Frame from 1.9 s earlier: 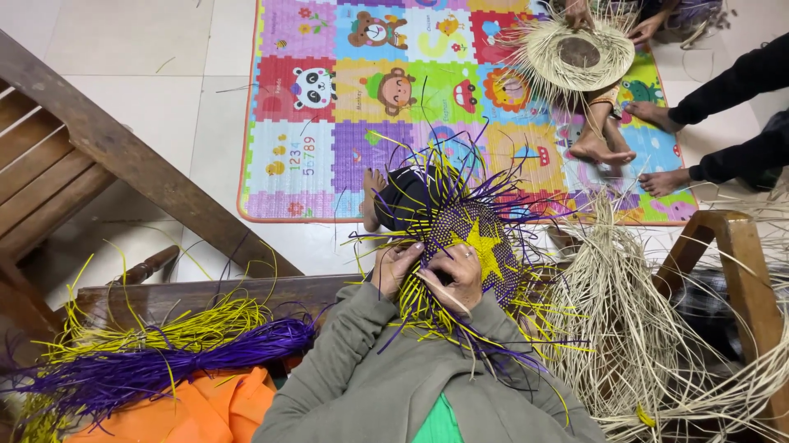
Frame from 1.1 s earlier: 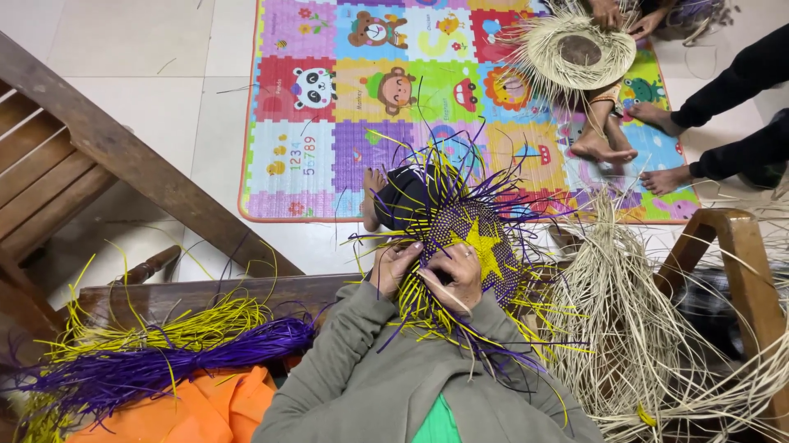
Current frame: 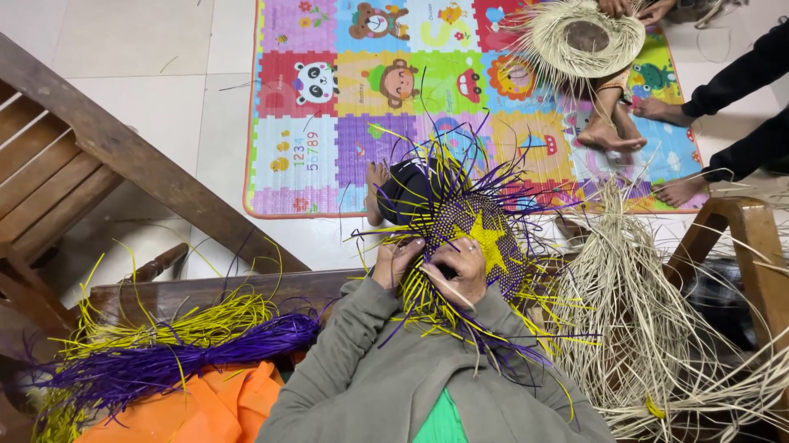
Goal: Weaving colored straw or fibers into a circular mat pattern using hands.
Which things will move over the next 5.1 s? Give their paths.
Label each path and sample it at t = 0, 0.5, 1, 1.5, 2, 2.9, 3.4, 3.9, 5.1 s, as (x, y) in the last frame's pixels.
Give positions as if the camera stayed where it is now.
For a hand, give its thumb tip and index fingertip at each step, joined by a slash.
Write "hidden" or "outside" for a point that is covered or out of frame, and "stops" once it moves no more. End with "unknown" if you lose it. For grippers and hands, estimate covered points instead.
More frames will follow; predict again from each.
purple and yellow woven straw piece: (475, 244) (463, 240) (462, 237) (458, 232) (451, 233) stops
left hand: (434, 232)/(430, 230) (428, 243)/(424, 234) (432, 244)/(424, 233) (420, 241)/(417, 237) (421, 238)/(414, 242) (416, 243)/(416, 238) (409, 242)/(414, 235) (416, 243)/(419, 240) (415, 245)/(418, 250)
right hand: (423, 262)/(432, 265) (423, 262)/(429, 260) (428, 257)/(431, 253) (418, 245)/(412, 233) (432, 240)/(437, 237) (406, 273)/(398, 256) (409, 244)/(407, 240) (418, 240)/(418, 240) (418, 251)/(415, 251)

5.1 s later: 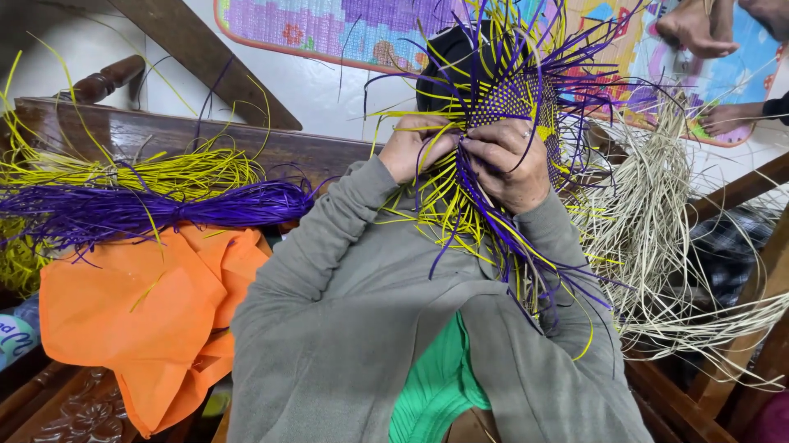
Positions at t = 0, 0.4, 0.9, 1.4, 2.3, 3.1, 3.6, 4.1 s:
left hand: (459, 137)/(460, 143) (457, 139)/(458, 141) (466, 131)/(460, 131) (466, 137)/(462, 128) (473, 122)/(469, 113) (464, 135)/(462, 124) (462, 136)/(457, 127) (460, 135)/(458, 131)
right hand: (468, 150)/(465, 149) (470, 139)/(467, 135) (473, 132)/(466, 122) (475, 137)/(468, 135) (468, 144)/(471, 141) (469, 126)/(468, 122) (469, 128)/(468, 124) (463, 132)/(464, 127)

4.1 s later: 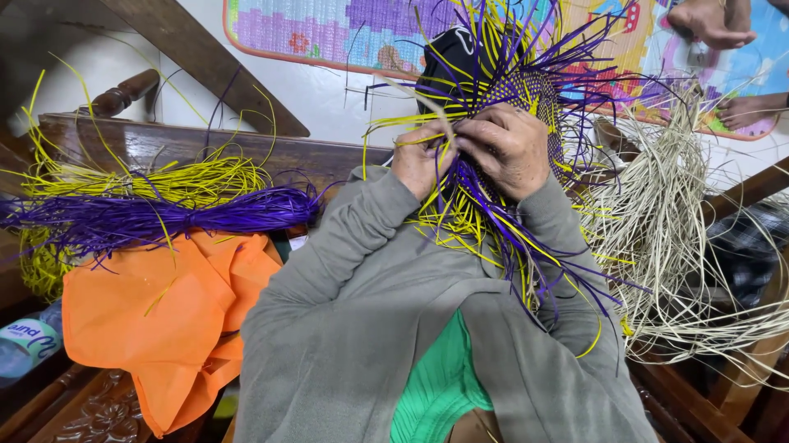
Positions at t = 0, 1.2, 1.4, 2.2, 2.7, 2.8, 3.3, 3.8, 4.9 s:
purple and yellow woven straw piece: (510, 130) (507, 141) (507, 141) (511, 140) (514, 141) (510, 142) (510, 152) (510, 141) (531, 143)
left hand: (457, 139)/(455, 135) (447, 145)/(447, 145) (449, 145)/(443, 146) (412, 143)/(411, 141) (436, 154)/(433, 143) (450, 143)/(449, 143) (456, 134)/(455, 125) (464, 133)/(460, 136) (477, 136)/(478, 135)
right hand: (457, 136)/(458, 131) (440, 180)/(433, 170) (437, 180)/(426, 168) (491, 156)/(486, 143) (479, 162)/(470, 139) (477, 162)/(472, 138) (485, 178)/(468, 144) (499, 148)/(476, 143) (493, 146)/(494, 138)

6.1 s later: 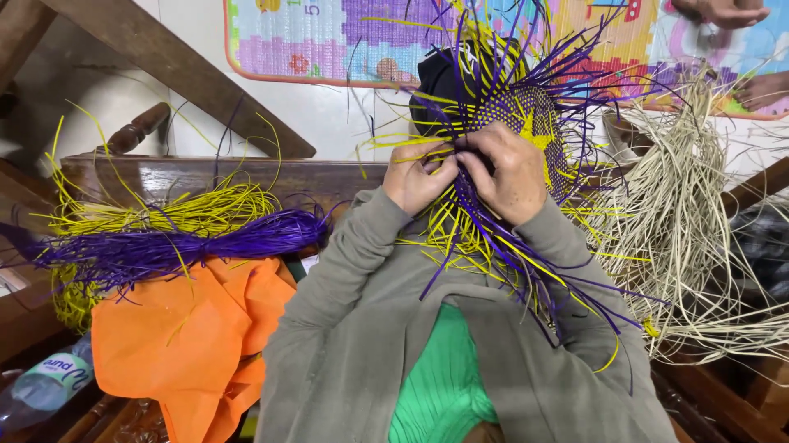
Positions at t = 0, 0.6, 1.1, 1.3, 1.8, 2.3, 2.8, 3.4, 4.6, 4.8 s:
purple and yellow woven straw piece: (510, 146) (508, 146) (504, 147) (509, 147) (510, 147) (512, 145) (523, 152) (498, 158) (475, 140) (473, 141)
left hand: (457, 157)/(457, 146) (462, 153)/(462, 149) (463, 148)/(462, 140) (460, 152)/(458, 148) (460, 152)/(460, 148) (467, 151)/(461, 140) (462, 150)/(457, 138) (434, 172)/(435, 158) (424, 147)/(424, 148) (420, 150)/(420, 156)
right hand: (460, 152)/(459, 144) (468, 165)/(461, 166) (458, 144)/(459, 142) (465, 151)/(464, 150) (464, 161)/(466, 156) (472, 158)/(460, 149) (473, 159)/(469, 152) (422, 206)/(406, 199) (430, 159)/(429, 146) (426, 160)/(422, 148)

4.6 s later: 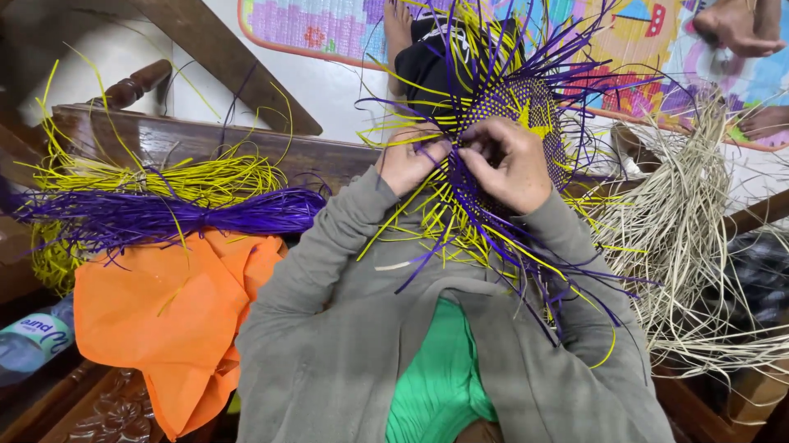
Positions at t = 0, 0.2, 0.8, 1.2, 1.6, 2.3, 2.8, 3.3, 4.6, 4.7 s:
left hand: (454, 139)/(453, 140) (449, 142)/(448, 147) (448, 150)/(449, 147) (452, 146)/(455, 146) (451, 146)/(452, 141) (450, 147)/(449, 146) (451, 143)/(449, 147) (452, 151)/(445, 141) (458, 155)/(454, 142) (458, 150)/(459, 142)
right hand: (462, 152)/(464, 138) (459, 153)/(458, 139) (448, 146)/(449, 138) (460, 160)/(459, 160) (462, 149)/(457, 148) (462, 142)/(458, 136) (477, 151)/(471, 149) (447, 136)/(453, 128) (471, 144)/(461, 132) (473, 143)/(463, 132)

